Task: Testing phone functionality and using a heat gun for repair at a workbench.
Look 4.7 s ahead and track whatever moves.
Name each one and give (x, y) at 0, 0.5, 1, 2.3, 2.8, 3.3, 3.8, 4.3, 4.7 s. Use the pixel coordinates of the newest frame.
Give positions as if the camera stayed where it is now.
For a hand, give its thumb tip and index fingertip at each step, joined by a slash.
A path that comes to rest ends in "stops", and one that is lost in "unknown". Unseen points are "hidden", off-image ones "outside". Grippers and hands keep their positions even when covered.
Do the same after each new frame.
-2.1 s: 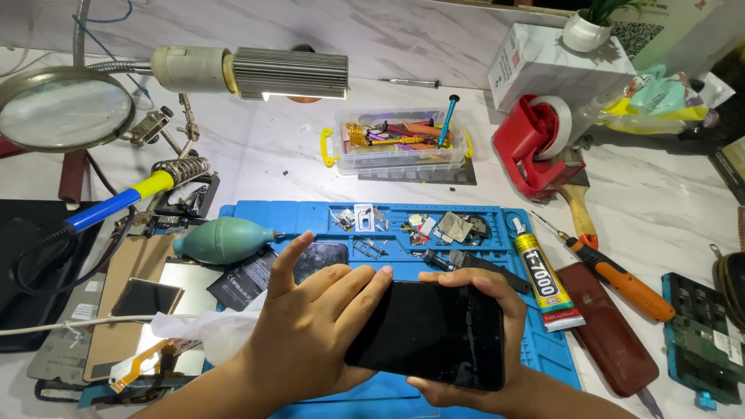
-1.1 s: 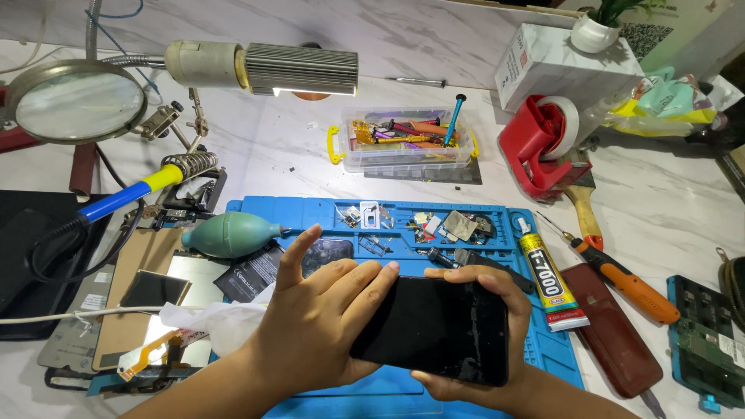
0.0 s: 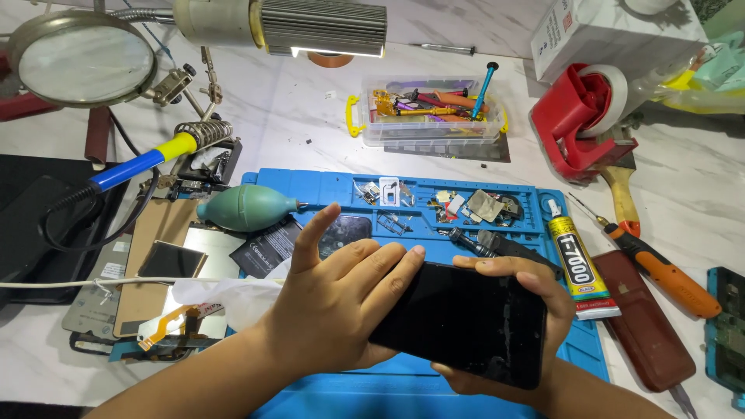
black smartphone: (459, 322) (448, 318) (434, 262) (411, 274) (412, 277) (407, 279) stops
white charging cable: (76, 283) (76, 283) (76, 283) (76, 283) (76, 283) (76, 283) outside outside outside
left hand: (408, 318)/(416, 254) (394, 359)/(408, 253) (384, 285)/(406, 219) (360, 305)/(413, 233) (363, 312)/(419, 242) (367, 314)/(409, 236) (325, 301)/(354, 233) (315, 281)/(320, 259) (310, 273)/(311, 267)
right hand: (436, 369)/(524, 279) (425, 340)/(517, 266) (496, 238)/(471, 217) (468, 245)/(453, 240) (469, 236)/(453, 239) (440, 274)/(434, 239) (438, 323)/(421, 250) (443, 320)/(425, 255) (441, 320)/(427, 254)

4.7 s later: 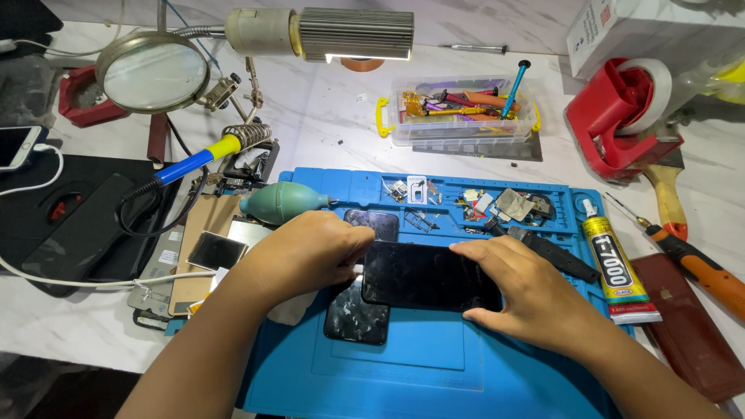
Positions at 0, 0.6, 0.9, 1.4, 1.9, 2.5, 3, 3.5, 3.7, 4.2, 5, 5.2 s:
black smartphone: (430, 277) (428, 277) (423, 279) (420, 285) (416, 316) (411, 347) (411, 357) stops
dark Oppo phone with white sticker: (357, 312) (357, 312) (357, 312) (357, 312) (362, 266) (364, 284) stops
left hand: (340, 266)/(341, 260) (348, 279)/(348, 258) (396, 290)/(408, 256) (404, 317)/(412, 281) (341, 227)/(366, 222) (362, 288)/(373, 251) (350, 302)/(376, 250) (342, 322)/(377, 250) (341, 321)/(378, 251) (341, 321)/(376, 252) (353, 319)/(390, 253) (352, 319)/(389, 253)
right hand: (466, 316)/(453, 251) (465, 319)/(449, 249) (446, 336)/(432, 266) (432, 322)/(428, 282) (438, 350)/(426, 286) (443, 388)/(405, 319) (441, 390)/(407, 322) (442, 391)/(405, 326) (438, 390)/(406, 326) (430, 403)/(405, 329) (435, 408)/(405, 332) (436, 408)/(404, 331)

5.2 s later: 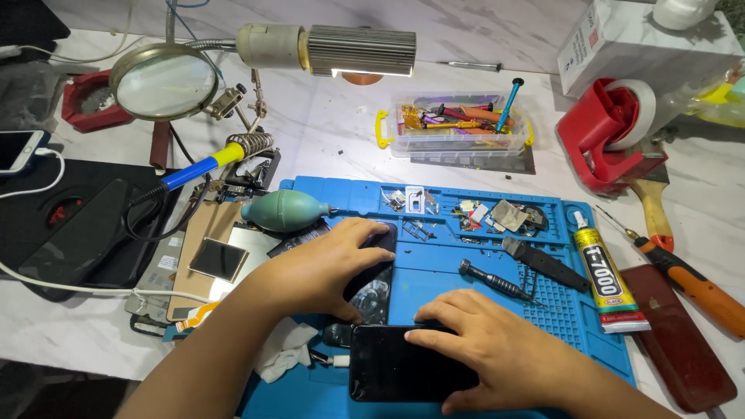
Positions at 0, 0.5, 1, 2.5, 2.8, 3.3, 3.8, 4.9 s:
right hand: (436, 413)/(405, 337) (484, 330)/(471, 284) outside outside outside outside outside outside

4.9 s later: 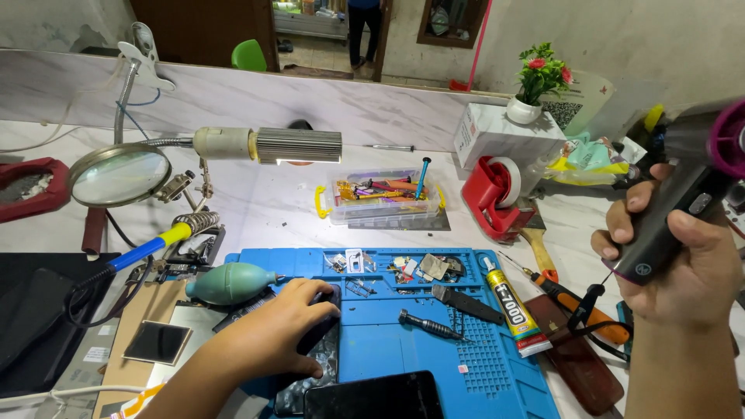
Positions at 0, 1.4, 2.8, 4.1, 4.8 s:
gray and magenta handheld fan: hidden hidden (660, 210) hidden (670, 173)
right hand: (673, 219)/(655, 171) (614, 247)/(604, 198) (603, 264)/(589, 223) (723, 116)/outside (634, 191)/(666, 194)

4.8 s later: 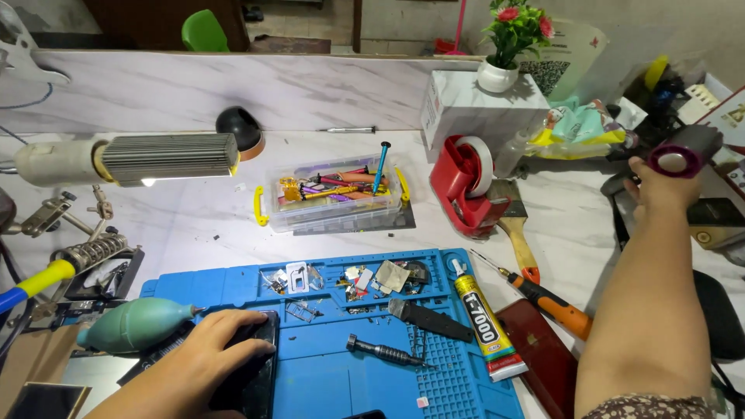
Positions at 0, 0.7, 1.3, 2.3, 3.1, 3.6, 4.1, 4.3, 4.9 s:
black smartphone: (367, 416) (367, 416) (367, 416) (367, 416) (367, 416) (367, 416) outside outside outside
gray and magenta handheld fan: (678, 157) (706, 163) (670, 157) (654, 156) (633, 184) (633, 184) hidden hidden hidden
left hand: outside/(271, 349) (244, 358)/(270, 350) (241, 365)/(269, 348) (234, 376)/(266, 347) outside/(266, 347) stops
right hand: (632, 162)/(671, 163) (707, 148)/(682, 169) (636, 170)/(639, 178) (626, 178)/(639, 182) (681, 214)/(713, 208) (436, 370)/(425, 312) outside/(316, 418) outside outside/(321, 403)

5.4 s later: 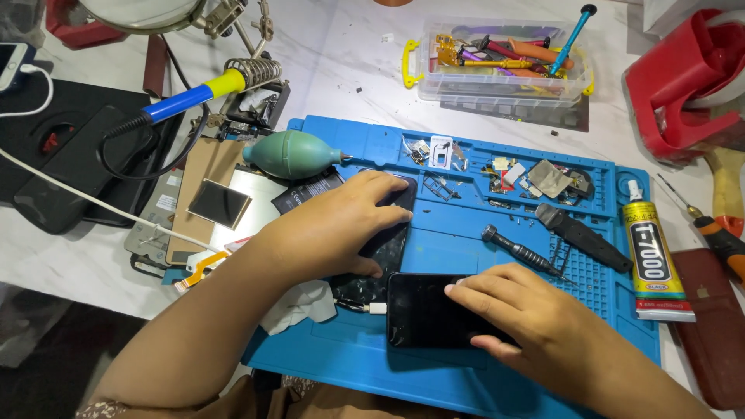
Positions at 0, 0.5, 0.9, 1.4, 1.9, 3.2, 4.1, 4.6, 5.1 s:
black smartphone: (448, 312) (448, 312) (446, 319) (432, 330) hidden (462, 356) stops
dark Oppo phone with white sticker: (380, 246) (380, 246) (379, 240) (389, 224) (458, 315) (480, 301) (482, 287) stops
left hand: (373, 277)/(404, 220) (372, 277)/(409, 201) (373, 283)/(407, 181) (404, 200)/(390, 115) (410, 365)/(413, 370) (424, 273)/(430, 247) (432, 286)/(422, 298) (431, 258)/(419, 276) (429, 264)/(418, 281)
right hand: (473, 343)/(447, 293) (470, 360)/(451, 301) (467, 361)/(444, 299) (455, 373)/(431, 310) (459, 310)/(504, 293) (513, 331)/(559, 345) (561, 286)/(554, 314) (570, 333)/(550, 344) (574, 325)/(551, 341)

